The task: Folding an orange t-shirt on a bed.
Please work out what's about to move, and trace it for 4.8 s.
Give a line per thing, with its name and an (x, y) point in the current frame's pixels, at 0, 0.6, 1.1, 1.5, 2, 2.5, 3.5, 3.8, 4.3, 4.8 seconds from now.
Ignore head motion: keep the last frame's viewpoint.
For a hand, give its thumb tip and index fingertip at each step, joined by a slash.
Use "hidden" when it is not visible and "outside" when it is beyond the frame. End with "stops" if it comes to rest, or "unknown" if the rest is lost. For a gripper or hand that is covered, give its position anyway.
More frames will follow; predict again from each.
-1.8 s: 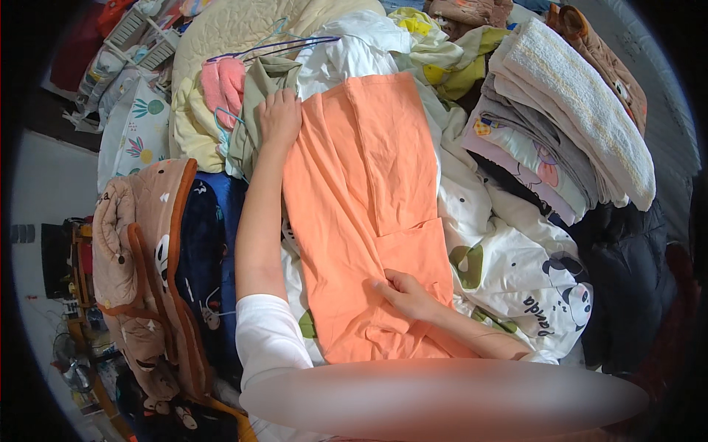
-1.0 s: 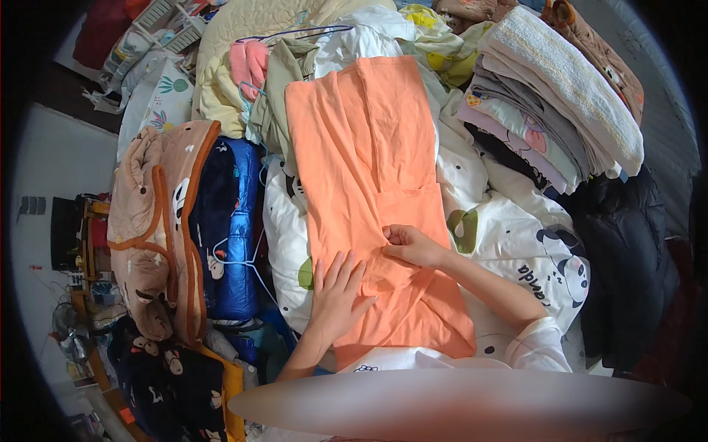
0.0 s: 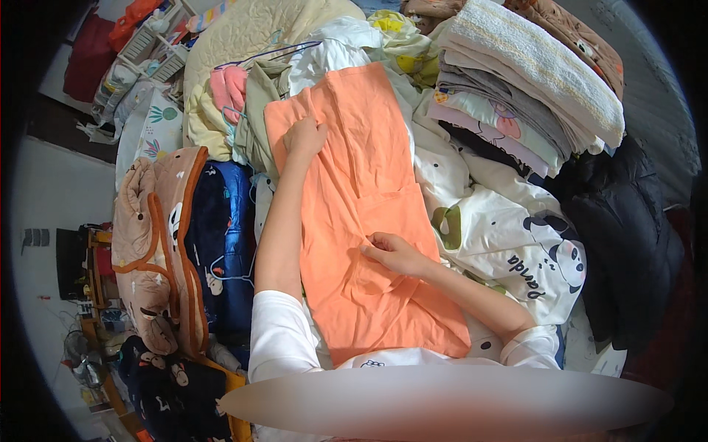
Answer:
orange t-shirt: (358, 208) (362, 205) (357, 209) (360, 217) (364, 226) (365, 227) (372, 231) stops
left hand: (323, 125)/(314, 129) (327, 117)/(323, 125) (331, 163)/(308, 138) (386, 344)/(377, 318) (381, 343)/(383, 319) (400, 308)/(394, 311) (409, 221)/(398, 213) (411, 221)/(401, 216) (407, 203)/(400, 201) (387, 242)/(379, 214)
right hand: (361, 247)/(364, 253) (376, 266)/(384, 261) (417, 284)/(416, 264) (419, 249)/(418, 228) (424, 227)/(423, 210) (435, 248)/(431, 225) (452, 268)/(455, 253) (454, 263)/(449, 250) (461, 267)/(457, 252) (466, 259)/(465, 244)

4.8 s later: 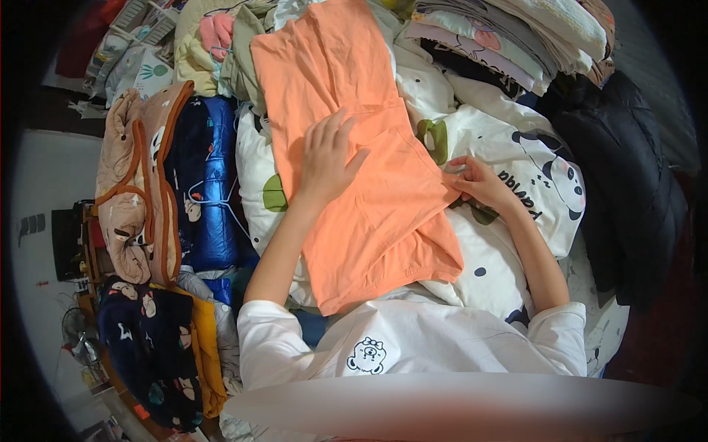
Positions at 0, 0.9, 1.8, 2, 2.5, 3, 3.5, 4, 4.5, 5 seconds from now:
left hand: (363, 152)/(353, 120) (438, 258)/(434, 216) (447, 212)/(453, 186) (450, 208)/(470, 187) (451, 215)/(458, 209) (460, 208)/(462, 208) (454, 216)/(458, 215) (450, 224)/(453, 221) (448, 230)/(452, 222) (449, 236)/(453, 211)
right hand: (452, 181)/(450, 167) (401, 137)/(393, 119) (384, 139)/(386, 132) (389, 138)/(389, 128) (335, 114)/(346, 108) (330, 103)/(340, 109) (327, 101)/(342, 102) (323, 86)/(337, 94) (323, 85)/(329, 92) (316, 78)/(325, 81)

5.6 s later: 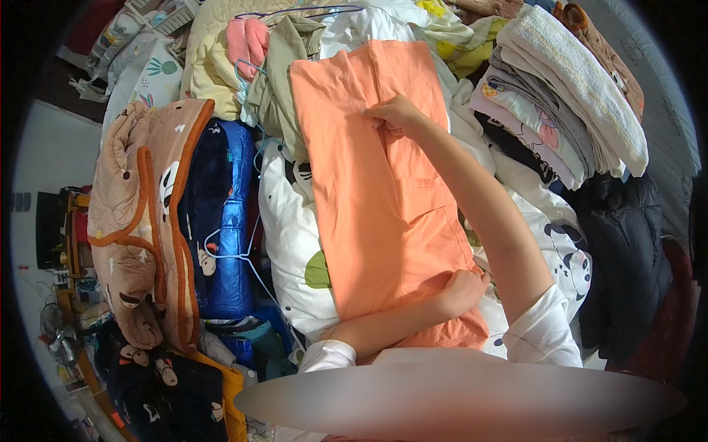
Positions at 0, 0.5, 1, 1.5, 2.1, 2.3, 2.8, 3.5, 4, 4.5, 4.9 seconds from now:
orange t-shirt: (385, 197) (396, 196) (383, 189) (383, 187) (381, 184) (377, 183) (383, 180) (381, 176) (383, 177) (380, 178) (387, 174)
left hand: (470, 293)/(476, 280) (423, 169)/(419, 166) (351, 54)/(337, 58) (351, 59)/(343, 63) (347, 61)/(336, 69) (343, 59)/(335, 68) (344, 49)/(343, 54) (299, 69)/(291, 66) (303, 67)/(300, 66) (289, 64)/(286, 63) (340, 53)/(333, 51)
right hand: (362, 110)/(371, 119) (374, 118)/(376, 128) (363, 128)/(367, 141) (363, 132)/(366, 142) (360, 134)/(363, 142) (359, 134)/(362, 141) (368, 134)/(372, 144) stops

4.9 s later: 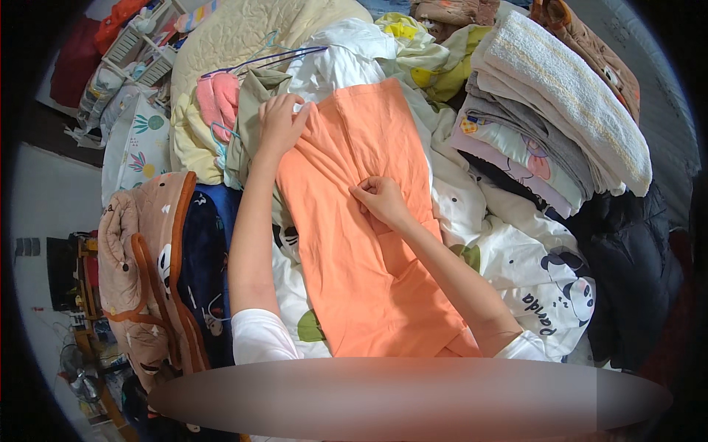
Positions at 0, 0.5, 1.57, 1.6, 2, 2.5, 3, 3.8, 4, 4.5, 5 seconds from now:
orange t-shirt: (371, 227) (367, 225) (369, 228) (368, 229) (370, 243) (370, 251) (384, 280) (376, 258) (374, 259) (371, 264) (376, 258)
left hand: (305, 105)/(299, 103) (319, 91)/(317, 94) (347, 145)/(321, 116) (346, 145)/(320, 116) (345, 141)/(312, 107) (345, 240)/(329, 200) (431, 331)/(418, 307) (468, 311)/(470, 303) (474, 314)/(477, 304) (470, 316)/(479, 298) (320, 267)/(322, 227)
right hand: (351, 188)/(357, 196) (351, 190)/(355, 198) (337, 317)/(332, 280) (336, 322)/(330, 284) (338, 369)/(327, 327) (348, 387)/(323, 382) (409, 424)/(399, 421) (406, 274)/(402, 250) (410, 270)/(412, 251) (416, 256)/(424, 250) (398, 223)/(392, 228)

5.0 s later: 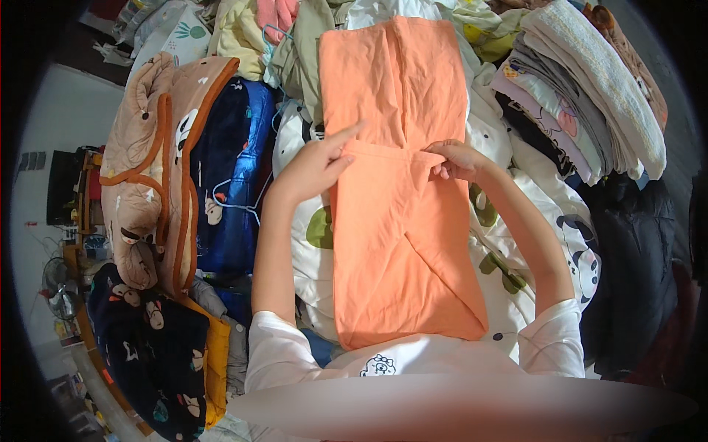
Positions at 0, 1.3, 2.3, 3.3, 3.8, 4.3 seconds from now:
orange t-shirt: (400, 172) (397, 191) (400, 189) (400, 183) (403, 186) (403, 180)
left hand: (346, 161)/(359, 122) (349, 336)/(346, 334) (360, 343)/(351, 348) (360, 345)/(351, 348) (378, 279)/(366, 243) (403, 225)/(414, 178)
right hand: (426, 150)/(419, 155) (427, 178)/(442, 199) (412, 150)/(416, 127) (344, 153)/(342, 143) (422, 262)/(409, 238) (401, 321)/(380, 299)

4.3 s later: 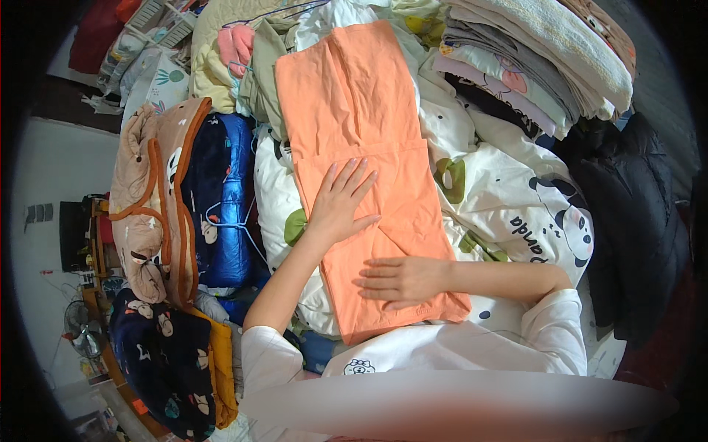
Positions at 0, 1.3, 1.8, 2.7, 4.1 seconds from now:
orange t-shirt: (365, 175) (365, 180) (364, 174) (361, 171) (357, 119)
left hand: (377, 217)/(376, 171) (333, 272)/(332, 245) (329, 304)/(343, 292) (335, 322)/(351, 303) (290, 67)/(286, 76)
right hand: (386, 308)/(363, 289) (458, 282)/(441, 243) (454, 282)/(424, 266) (458, 293)/(434, 274) (375, 29)/(372, 40)

